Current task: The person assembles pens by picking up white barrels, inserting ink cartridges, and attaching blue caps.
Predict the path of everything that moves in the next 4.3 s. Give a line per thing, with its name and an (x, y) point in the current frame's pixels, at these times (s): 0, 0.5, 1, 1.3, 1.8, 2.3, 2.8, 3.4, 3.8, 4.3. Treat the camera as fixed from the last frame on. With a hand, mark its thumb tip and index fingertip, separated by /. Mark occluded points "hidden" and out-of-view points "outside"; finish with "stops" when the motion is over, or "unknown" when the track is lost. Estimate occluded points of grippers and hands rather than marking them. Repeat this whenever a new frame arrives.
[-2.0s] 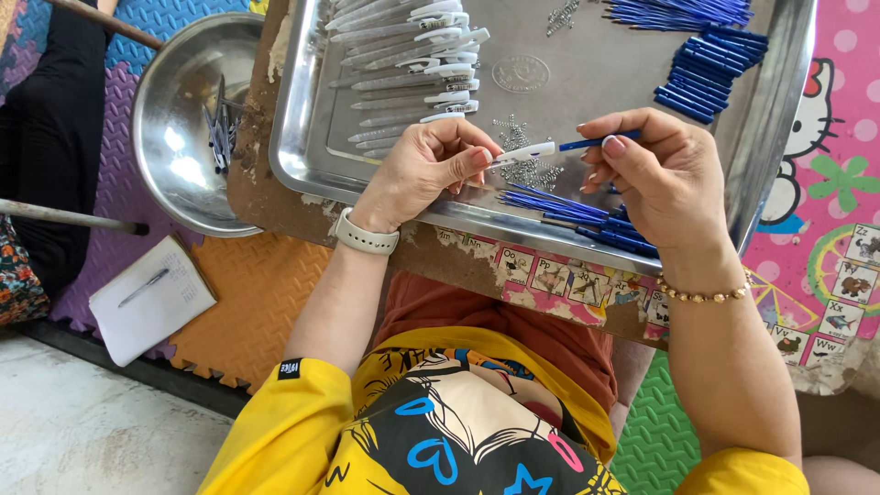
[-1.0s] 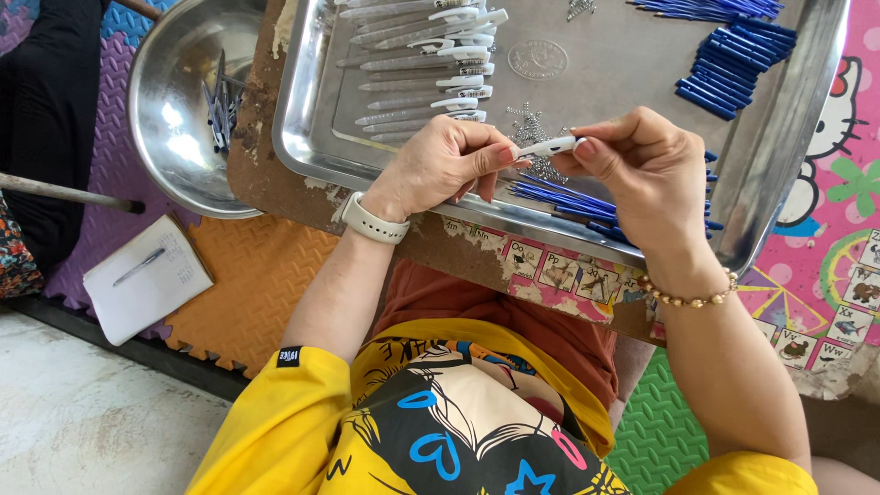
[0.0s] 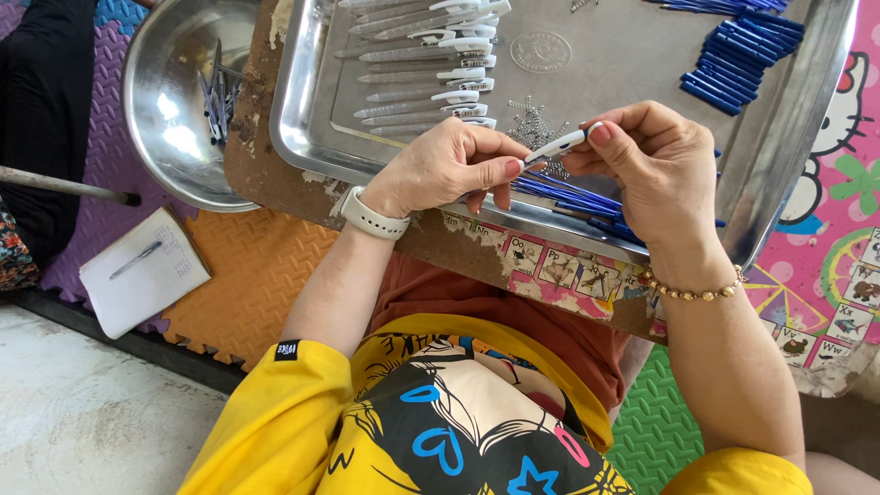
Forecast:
white pen barrel: (539, 154) (540, 139) (171, 98) (167, 109) hidden hidden hidden hidden hidden hidden
white pen barrel: (406, 131) (406, 131) (406, 131) (406, 131) (406, 131) (476, 123) (519, 130) (510, 131) (520, 149) (521, 151)
blue pen cap: (588, 131) (586, 114) (157, 65) hidden hidden hidden hidden hidden hidden hidden
blue ink cartridge: hidden hidden hidden hidden (549, 169) (560, 152) (591, 124) (587, 126) (620, 131) (605, 137)
left hand: (521, 168)/(539, 172) (518, 157)/(538, 158) (182, 137)/(166, 110) (160, 125)/(126, 102) (444, 141)/(435, 127) (465, 132)/(460, 123) (511, 140)/(524, 120) (511, 141)/(520, 116) (519, 155)/(532, 135) (518, 156)/(533, 138)
right hand: (592, 127)/(591, 129) (603, 122)/(597, 117) (572, 196)/(578, 183) (573, 199)/(576, 197) (583, 186)/(562, 177) (585, 176)/(568, 159) (595, 154)/(591, 138) (581, 162)/(591, 151) (583, 158)/(588, 148) (578, 158)/(576, 146)

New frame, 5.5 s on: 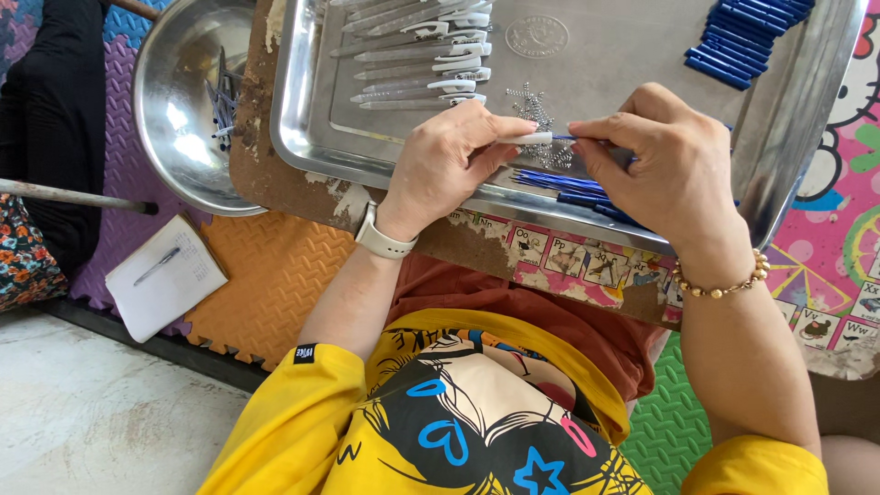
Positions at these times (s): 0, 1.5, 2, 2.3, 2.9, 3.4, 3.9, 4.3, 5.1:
white pen barrel: (514, 139) (498, 132) (509, 146) (512, 148) (499, 134) (502, 140) (514, 136) (536, 124) (531, 126)
blue pen cap: hidden (644, 136) (571, 145) (563, 147) (567, 119) (559, 128) (561, 123) (590, 107) (587, 109)
right hand: (578, 136)/(573, 126) (632, 142)/(633, 136) (581, 136)/(563, 138) (568, 142)/(555, 136) (590, 110)/(568, 114) (569, 124)/(565, 124) (564, 118)/(565, 122) (601, 103)/(601, 111) (593, 106)/(594, 111)

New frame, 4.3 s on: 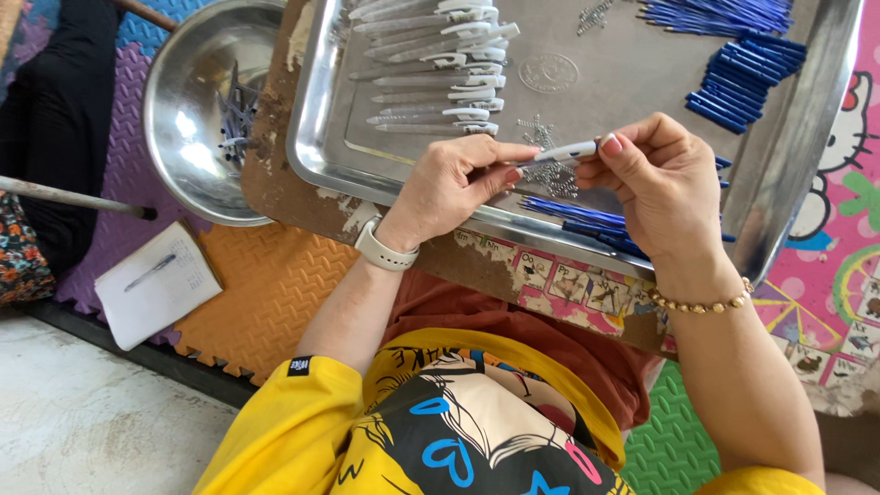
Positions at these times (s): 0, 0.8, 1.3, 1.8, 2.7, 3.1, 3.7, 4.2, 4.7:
white pen barrel: (547, 155) (543, 158) (283, 56) (181, 82) hidden hidden hidden hidden hidden
white pen barrel: (435, 128) (435, 128) (435, 128) (435, 128) (462, 126) (505, 144) (515, 171) (518, 184) (493, 168)
left hand: (521, 171)/(536, 148) (518, 174)/(537, 152) (288, 107)/(284, 80) (189, 117)/(168, 89) (460, 133)/(453, 125) (507, 155)/(509, 131) (517, 175)/(526, 162) (522, 189)/(533, 178) (499, 181)/(513, 161)
right hand: (610, 141)/(609, 147) (603, 143)/(603, 147) (598, 145)/(594, 151) (583, 150)/(583, 153) (571, 194)/(572, 183) (566, 197)/(569, 178) (564, 184)/(565, 172) (542, 198)/(557, 178) (669, 163)/(683, 157)

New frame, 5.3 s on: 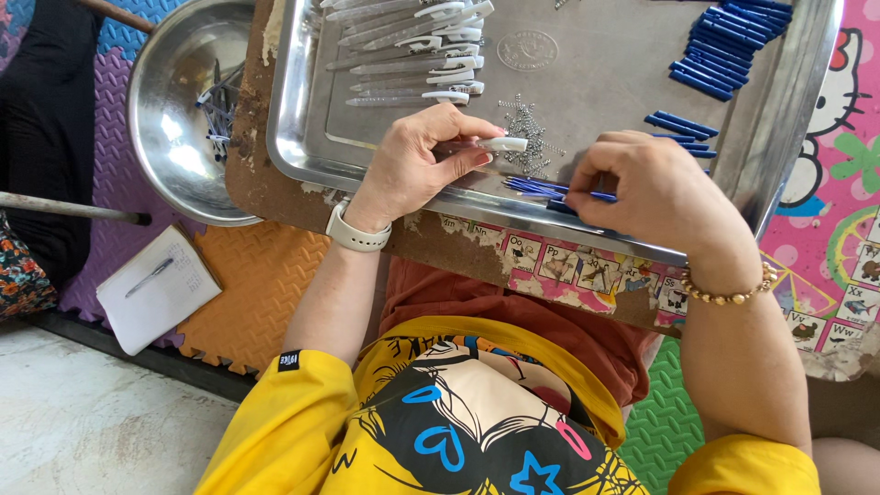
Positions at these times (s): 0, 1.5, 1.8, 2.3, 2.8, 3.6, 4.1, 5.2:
white pen barrel: (481, 144) (471, 147) (454, 130) (482, 152) (485, 152) (480, 137) (490, 147) (511, 139)
blue pen cap: hidden hidden (672, 145) (619, 159) (568, 153) (554, 126) (545, 140) (566, 127)
blue ink cartridge: (584, 195) (461, 147) (450, 131) (469, 151) (467, 150) hidden hidden hidden
left hand: (490, 154)/(501, 136) (478, 163)/(490, 142) (464, 148)/(473, 127) (492, 162)/(502, 143) (491, 161)/(503, 143) (485, 152)/(499, 132) (494, 162)/(505, 138) (488, 154)/(505, 140)
right hand: (575, 200)/(581, 196) (654, 101)/(652, 80) (659, 148)/(669, 144) (605, 149)/(602, 145) (556, 156)/(548, 140) (577, 135)/(559, 117) (554, 144)/(558, 135) (565, 123)/(566, 124)

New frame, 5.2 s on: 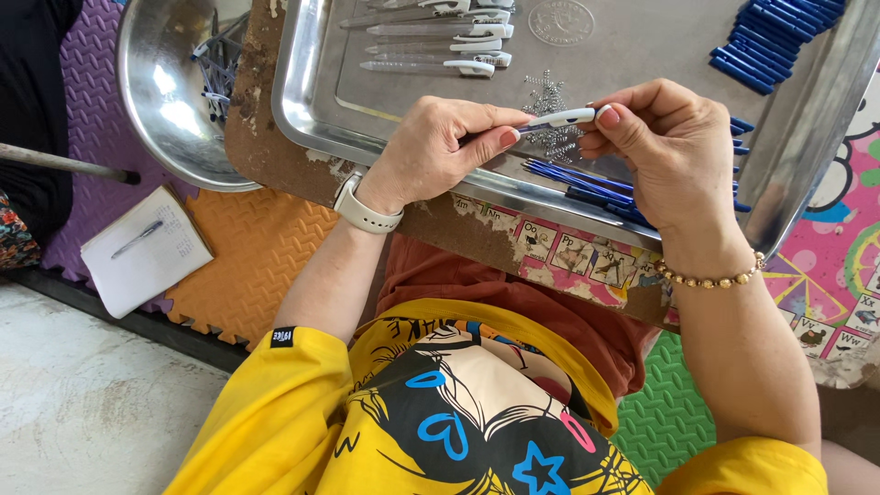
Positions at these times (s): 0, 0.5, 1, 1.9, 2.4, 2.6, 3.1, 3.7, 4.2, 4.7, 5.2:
white pen barrel: (542, 122) (540, 123) (319, 39) hidden hidden hidden hidden hidden hidden hidden hidden
white pen barrel: (426, 67) (426, 67) (426, 67) (426, 67) (450, 69) (469, 60) (518, 133) (522, 139) (524, 148) (511, 126) (521, 138)
blue ink cartridge: hidden hidden hidden (562, 188) (579, 172) (612, 116) (631, 128) (632, 145) (636, 140) (592, 129) (571, 139)
left hand: (516, 137)/(533, 122) (515, 137)/(532, 121) (321, 63)/(335, 43) (409, 63)/(405, 46) (454, 80)/(442, 66) (471, 72)/(453, 64) (518, 140)/(538, 121) (523, 143)/(539, 127) (522, 149)/(541, 136) (512, 131)/(527, 117) (521, 141)/(536, 127)
right hand: (600, 109)/(599, 110) (604, 106)/(600, 108) (598, 128)/(600, 121) (587, 194)/(589, 192) (591, 180)/(566, 167) (643, 141)/(626, 122) (606, 147)/(609, 140) (594, 151)/(580, 146) (575, 155)/(584, 142) (602, 137)/(589, 129) (580, 137)/(573, 130)

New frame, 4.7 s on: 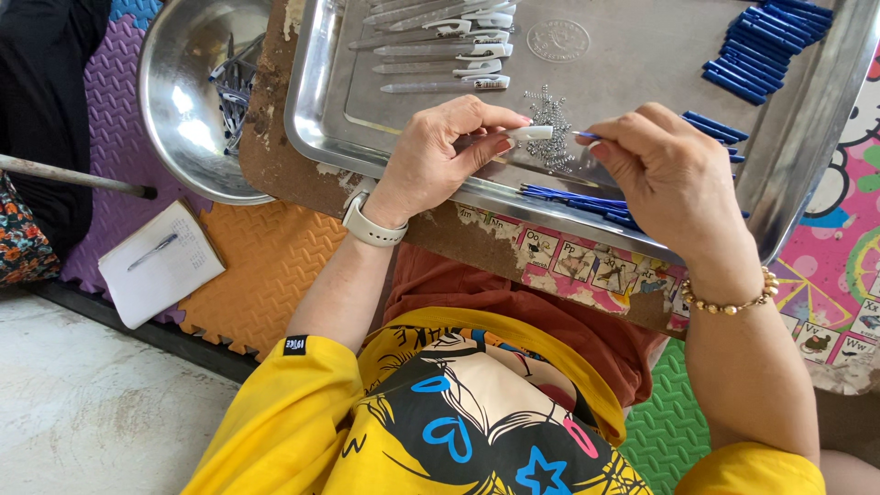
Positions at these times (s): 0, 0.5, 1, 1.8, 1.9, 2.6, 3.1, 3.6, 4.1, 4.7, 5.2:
white pen barrel: (509, 133) (518, 145) (509, 146) (500, 137) (505, 144) (510, 146) (512, 146) (516, 141) (514, 145) (514, 148) (544, 128)
blue pen cap: hidden hidden hidden (667, 149) (655, 153) (579, 153) (583, 147) (588, 123) (569, 138) (558, 142) (611, 112)
blue ink cartridge: (588, 136) (568, 146) (481, 145) hidden hidden hidden hidden hidden hidden hidden hidden
left hand: (510, 139)/(525, 126) (520, 148)/(534, 135) (509, 153)/(526, 138) (503, 149)/(519, 130) (513, 151)/(527, 138) (515, 150)/(529, 138) (517, 149)/(530, 138) (515, 150)/(530, 132) (516, 152)/(530, 138) (525, 152)/(538, 134) (518, 143)/(531, 123)
right hand: (598, 144)/(585, 136) (577, 144)/(571, 138) (623, 119)/(618, 93) (665, 157)/(673, 145) (647, 157)/(655, 146) (588, 153)/(581, 154) (581, 150)/(568, 139) (607, 121)/(616, 116) (582, 134)/(584, 138) (557, 142)/(557, 134) (618, 114)/(616, 110)

